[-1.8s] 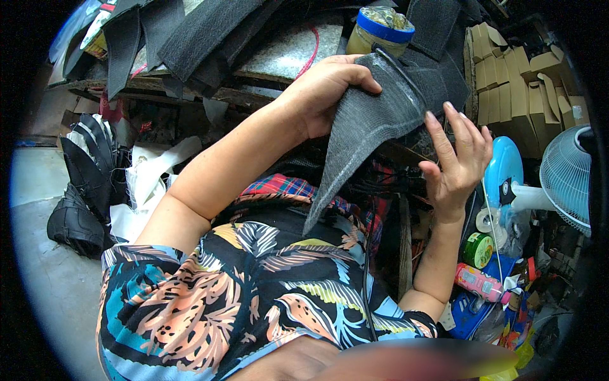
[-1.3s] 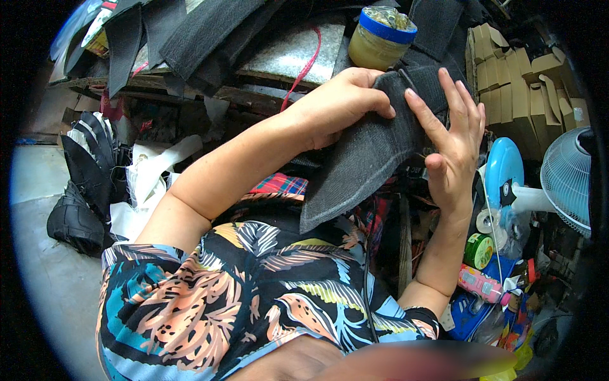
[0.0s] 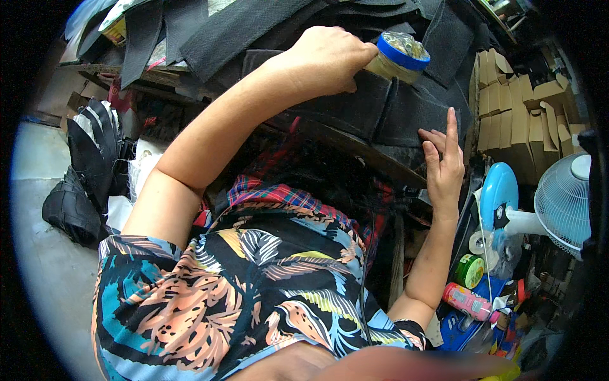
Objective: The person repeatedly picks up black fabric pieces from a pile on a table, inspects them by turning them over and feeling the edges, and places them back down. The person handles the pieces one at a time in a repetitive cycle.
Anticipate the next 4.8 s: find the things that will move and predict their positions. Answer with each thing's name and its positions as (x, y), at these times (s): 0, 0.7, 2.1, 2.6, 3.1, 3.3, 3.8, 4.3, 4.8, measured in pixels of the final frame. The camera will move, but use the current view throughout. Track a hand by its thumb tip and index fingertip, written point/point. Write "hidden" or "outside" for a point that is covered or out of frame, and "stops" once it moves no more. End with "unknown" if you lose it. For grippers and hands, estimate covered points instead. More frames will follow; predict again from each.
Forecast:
black seamed fabric piece: (376, 110) (376, 110) (395, 126) (458, 142) (390, 176) (393, 179) (375, 159) (367, 169) (370, 170)
left hand: (348, 83)/(365, 57) (400, 33)/(384, 17) (363, 121)/(371, 98) (390, 107)/(391, 78) (377, 191)/(412, 142) (376, 190)/(393, 166) (396, 136)/(409, 121) (405, 138)/(419, 122) (394, 135)/(415, 112)
right hand: (425, 139)/(450, 108) (394, 88)/(406, 54) (426, 159)/(464, 127) (478, 177)/(529, 143) (444, 184)/(454, 72) (439, 158)/(467, 65) (433, 134)/(463, 84) (420, 129)/(425, 101) (409, 140)/(417, 101)

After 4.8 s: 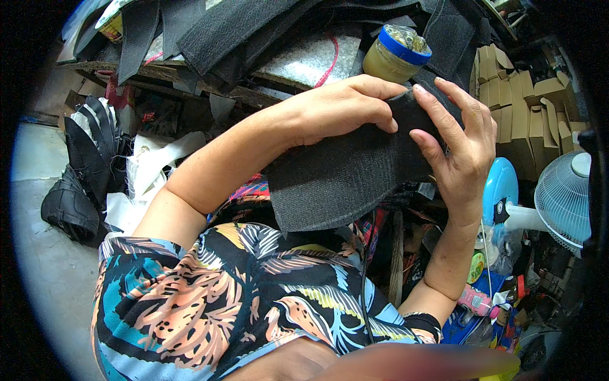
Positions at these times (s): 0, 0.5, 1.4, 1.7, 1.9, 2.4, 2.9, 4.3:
black seamed fabric piece: (371, 162) (371, 151) (376, 149) (379, 163) (377, 164) (379, 153) (369, 175) (342, 96)
left hand: (395, 127)/(416, 105) (383, 112)/(405, 96) (385, 113)/(403, 104) (393, 131)/(416, 116) (397, 133)/(420, 120) (391, 121)/(410, 110) (389, 150)/(415, 138) (388, 72)/(416, 30)
right hand: (410, 133)/(418, 93) (427, 167)/(433, 104) (449, 211)/(443, 117) (445, 188)/(449, 105) (429, 213)/(444, 117) (488, 218)/(465, 136) (442, 184)/(437, 105) (437, 106)/(467, 75)

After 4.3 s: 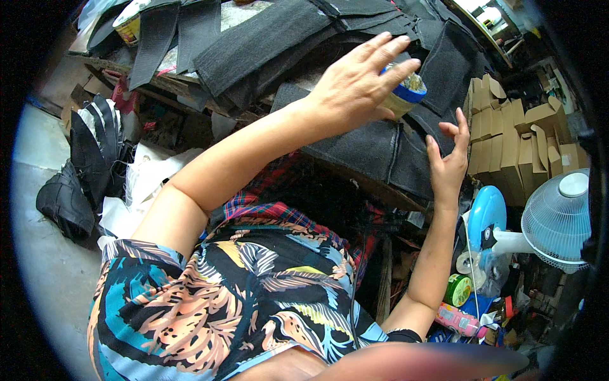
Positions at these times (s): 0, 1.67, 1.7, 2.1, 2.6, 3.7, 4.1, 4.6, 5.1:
black seamed fabric piece: (445, 71) (439, 177) (437, 178) (438, 189) (429, 192) (441, 210) (435, 196) (404, 241) (411, 209)
left hand: (385, 107)/(414, 68) (437, 155)/(431, 121) (437, 160)/(432, 126) (435, 204)/(431, 181) (428, 201)/(431, 189) (409, 215)/(407, 200) (403, 199)/(379, 176) (389, 245)/(426, 222) (418, 217)/(434, 191)
right hand: (429, 139)/(458, 109) (439, 206)/(493, 175) (438, 210)/(491, 179) (434, 205)/(485, 194) (432, 203)/(480, 193) (432, 234)/(491, 211) (448, 222)/(505, 205) (438, 252)/(526, 225) (459, 221)/(532, 220)

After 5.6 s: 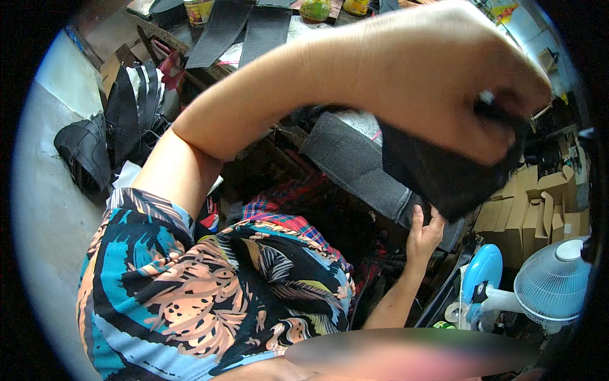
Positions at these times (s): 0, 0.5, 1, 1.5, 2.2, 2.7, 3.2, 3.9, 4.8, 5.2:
black seamed fabric piece: (371, 171) (371, 171) (371, 171) (371, 171) (371, 171) (371, 171) (371, 171) (408, 185) (390, 167) (390, 167)
black seamed fabric piece: (452, 171) (454, 88) (386, 47) (377, 28) (323, 57) (358, 74) stops
black seamed fabric piece: (458, 165) (458, 165) (458, 165) (458, 165) (458, 165) (458, 165) (457, 159) (533, 224) (440, 181) (435, 171)
left hand: (503, 132)/(507, 111) (502, 28)/(503, 19) (410, 25)/(430, 13) (415, 2)/outside (391, 81)/(398, 55) (402, 20)/outside (374, 218)/(386, 205) (394, 184)/(400, 174) (429, 199)/(442, 176) (430, 175)/(434, 167)
right hand: (415, 212)/(447, 197) (426, 201)/(446, 177) (426, 203)/(448, 178) (427, 202)/(449, 178) (425, 202)/(448, 177) (440, 201)/(471, 184) (450, 181)/(487, 157) (525, 220)/(560, 260) (452, 185)/(500, 164) (439, 183)/(484, 158)

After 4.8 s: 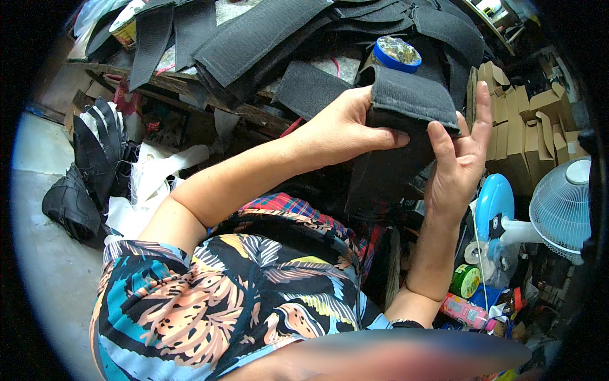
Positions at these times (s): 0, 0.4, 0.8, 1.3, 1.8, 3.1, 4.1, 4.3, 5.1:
black seamed fabric piece: (404, 119) (397, 109) (386, 120) (376, 130) (377, 121) (285, 27) (260, 33) (265, 23) (265, 23)
left hand: (408, 142)/(418, 113) (402, 114)/(406, 105) (373, 73)/(389, 95) (388, 106)/(393, 108) (379, 93)/(379, 100) outside (326, 36)/outside (375, 73)/(403, 24) (371, 100)/(364, 119)
right hand: (431, 120)/(483, 87) (416, 121)/(463, 82) (430, 135)/(459, 89) (418, 134)/(442, 86) (420, 135)/(461, 92) (441, 133)/(460, 115) (486, 134)/(465, 100) (503, 143)/(463, 95) (507, 143)/(464, 90)

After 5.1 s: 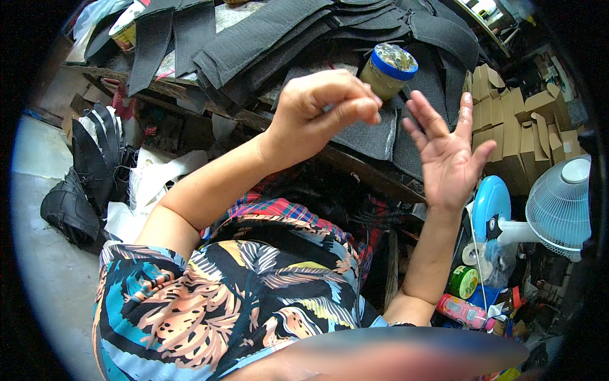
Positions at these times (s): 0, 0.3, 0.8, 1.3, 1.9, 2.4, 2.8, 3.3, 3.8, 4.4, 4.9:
black seamed fabric piece: (373, 138) (373, 138) (373, 138) (373, 138) (373, 138) (373, 138) (373, 138) (373, 138) (373, 138) (373, 138) (346, 161)
black seamed fabric piece: (429, 81) (429, 81) (434, 73) (425, 80) (438, 79) (461, 114) (404, 156) (420, 155) (380, 160) (350, 158) (352, 220)
left hand: (368, 106)/(362, 125) (377, 145)/(381, 129) (375, 142)/(386, 123) (384, 141)/(393, 115) (385, 134)/(399, 103) (398, 135)/(399, 104) (421, 157)/(428, 143) (407, 165)/(418, 142) (393, 129)/(400, 141) (384, 140)/(371, 144) (392, 197)/(454, 172)
right hand: (501, 145)/(459, 94) (418, 109)/(438, 74) (459, 99)/(473, 77) (420, 110)/(445, 70) (462, 104)/(477, 78) (484, 143)/(516, 121) (390, 206)/(409, 165) (437, 162)/(476, 133) (428, 169)/(463, 124) (409, 185)/(458, 136) (405, 243)/(473, 161)

